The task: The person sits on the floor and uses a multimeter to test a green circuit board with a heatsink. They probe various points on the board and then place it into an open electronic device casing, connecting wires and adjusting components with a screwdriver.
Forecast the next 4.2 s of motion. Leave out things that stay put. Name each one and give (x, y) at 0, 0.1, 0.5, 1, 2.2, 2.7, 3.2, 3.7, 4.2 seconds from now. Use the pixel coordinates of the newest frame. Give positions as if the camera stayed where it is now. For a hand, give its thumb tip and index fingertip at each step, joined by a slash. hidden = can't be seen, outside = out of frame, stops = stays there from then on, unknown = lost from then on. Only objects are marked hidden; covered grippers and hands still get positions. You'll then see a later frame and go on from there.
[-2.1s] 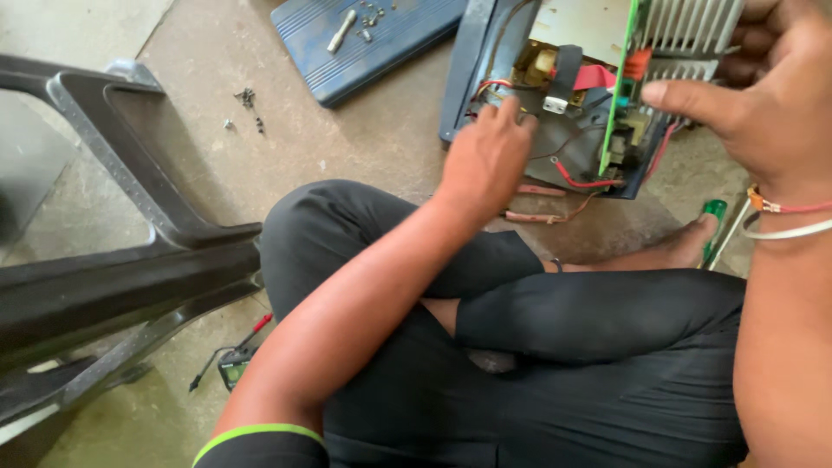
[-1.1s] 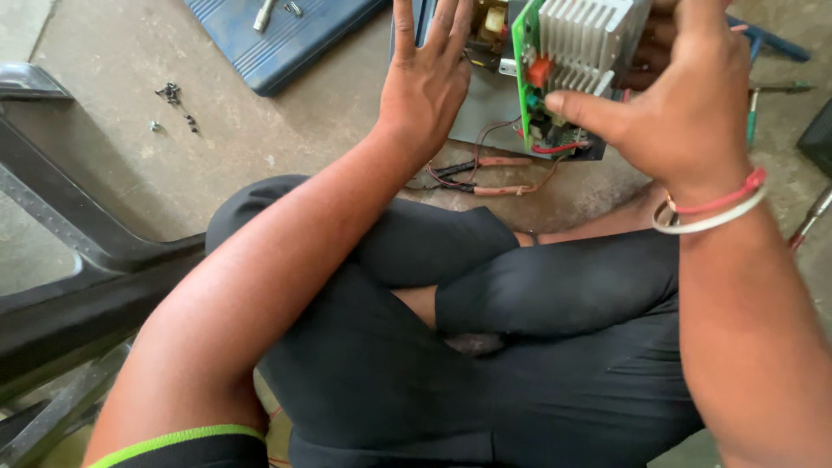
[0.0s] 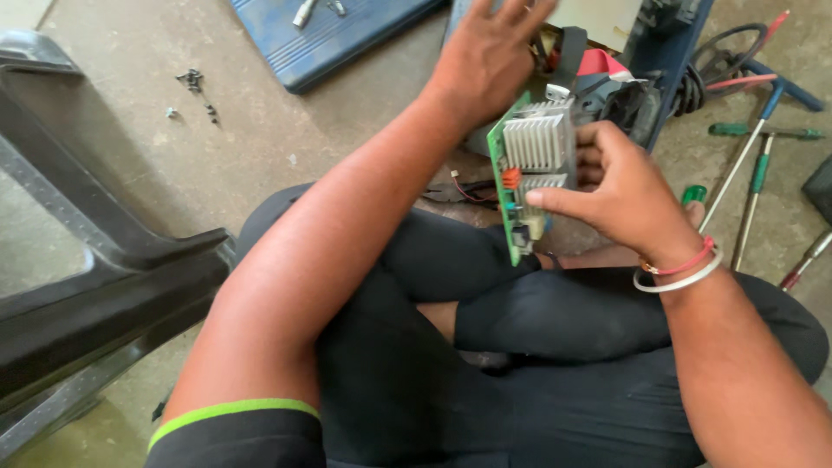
green circuit board with heatsinks: (533, 169) (531, 169) (516, 175) (527, 201) (491, 226) (523, 165) (527, 154) (523, 143) (513, 142)
bundle of red, yellow and black wires: (539, 52) (541, 46) (538, 37) (540, 28) (538, 26) (539, 27) (537, 25) (543, 30) (532, 27)
left hand: (512, 70)/(511, 57) (506, 65)/(509, 56) (500, 46)/(504, 45) (506, 41)/(509, 37) (492, 50)/(499, 37) (503, 49)/(509, 35) (524, 19)/(514, 25) (506, 39)/(511, 31) (507, 24)/(509, 22)
right hand: (535, 198)/(558, 145) (533, 209)/(555, 145) (523, 221)/(555, 146) (536, 204)/(555, 130) (541, 229)/(494, 183) (556, 195)/(538, 120) (560, 192)/(557, 129) (542, 172)/(573, 122) (533, 175)/(566, 140)

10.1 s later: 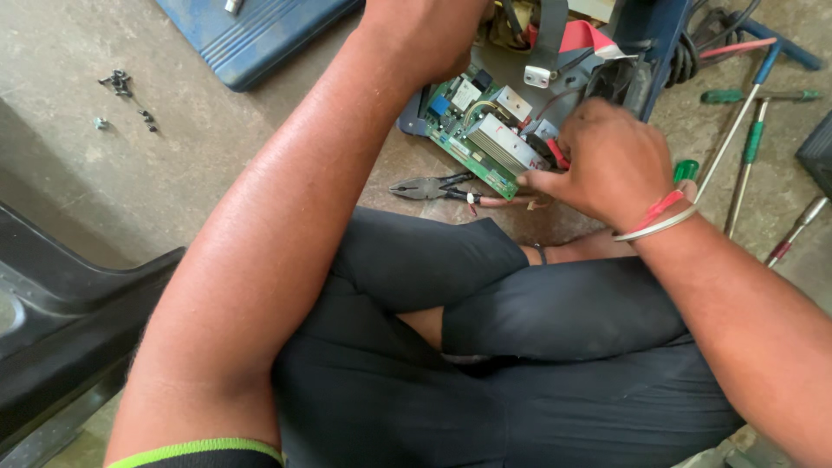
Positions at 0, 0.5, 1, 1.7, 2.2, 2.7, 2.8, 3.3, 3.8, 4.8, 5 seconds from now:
green circuit board with heatsinks: (487, 133) (489, 134) (490, 130) (494, 125) (492, 118) (494, 117) stops
right hand: (529, 181)/(572, 150) (549, 133)/(569, 168) (523, 176)/(558, 107) (528, 161)/(552, 106) (532, 152)/(551, 101) (537, 151)/(552, 97) stops

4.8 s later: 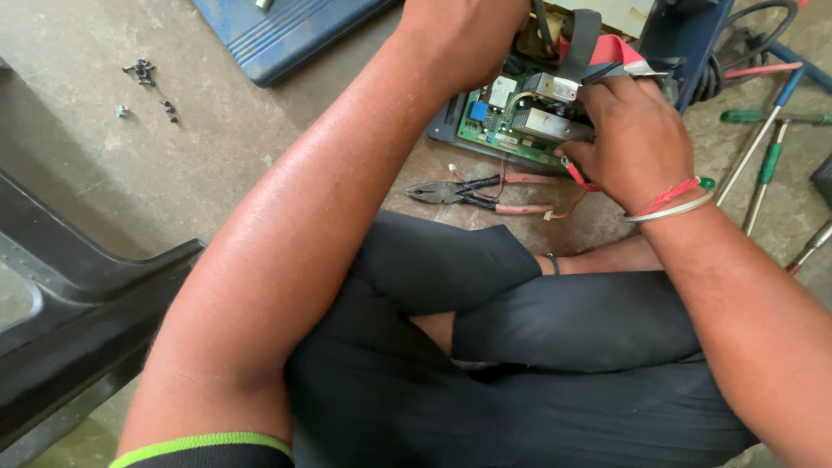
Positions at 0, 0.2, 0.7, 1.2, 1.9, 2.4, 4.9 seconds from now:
green circuit board with heatsinks: (525, 117) (527, 118) (562, 126) stops
bundle of red, yellow and black wires: (542, 26) (540, 24) (531, 18) (522, 33) stops
left hand: (492, 30)/(503, 18) (492, 30)/(504, 18) (508, 16)/(514, 7) outside outside (436, 268)/(463, 273) (587, 85)/(583, 35)
right hand: (568, 151)/(583, 101) (569, 152)/(580, 101) (570, 154)/(587, 90) (674, 107)/(707, 52) (717, 141)/(722, 113) (700, 227)/(714, 218) unknown

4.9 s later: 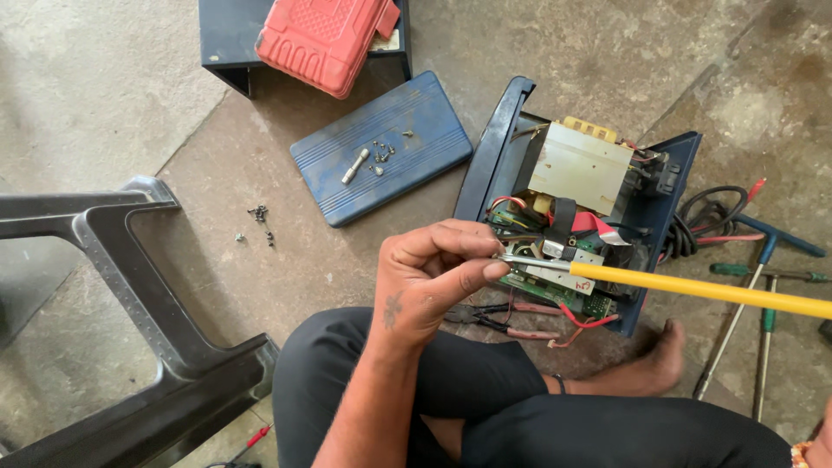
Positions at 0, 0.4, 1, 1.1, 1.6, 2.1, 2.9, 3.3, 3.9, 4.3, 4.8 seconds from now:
long yellow screwdriver with green handle: hidden hidden (705, 276) (704, 273) (706, 237) (700, 206) (616, 167) (599, 170) (571, 177) (541, 181) (527, 187)
small metal screw: (498, 257) (497, 256) (510, 260) (510, 256) (542, 210) (564, 196) (508, 194) (499, 200) hidden hidden hidden
left hand: (493, 272)/(487, 249) (495, 270)/(490, 248) (518, 279)/(513, 245) (524, 281)/(519, 231) (444, 218)/(438, 188) (438, 214)/(431, 187) (438, 207)/(430, 183) (438, 207)/(429, 183) (431, 208)/(421, 183) (423, 202)/(412, 184) (420, 205)/(409, 182)

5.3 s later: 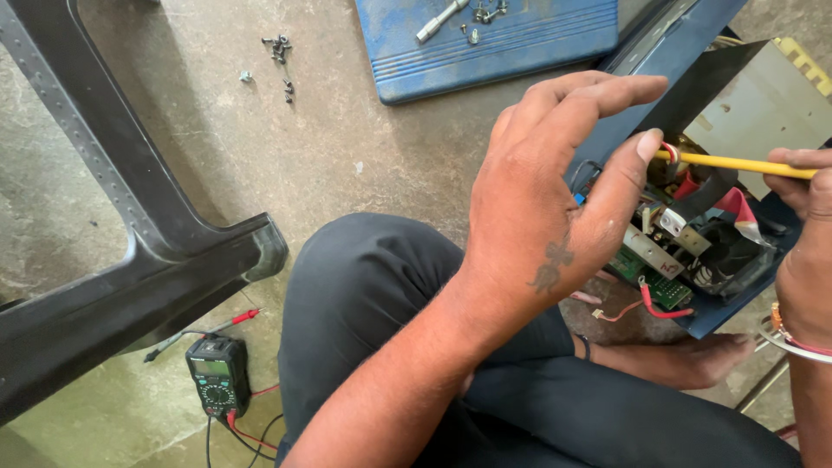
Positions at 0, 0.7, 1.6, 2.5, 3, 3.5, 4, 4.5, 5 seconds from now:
long yellow screwdriver with green handle: (754, 166) (752, 166) (757, 152) (781, 137) (793, 152) (787, 126) (779, 150) (772, 142) (758, 147)
left hand: (636, 154)/(643, 105) (635, 156)/(641, 108) (635, 160)/(645, 116) (686, 162)/(717, 109) (691, 119)/(685, 86) (682, 124)/(684, 86) (674, 120)/(674, 84) (678, 118)/(678, 86) (619, 294)/(594, 229)
right hand: outside/(787, 170) (821, 169)/(779, 168) (795, 153)/(787, 139) (747, 149)/(776, 136) (735, 147)/(789, 120) (734, 138)/(763, 118) (716, 153)/(736, 116) (717, 145)/(760, 114) (721, 149)/(748, 116)

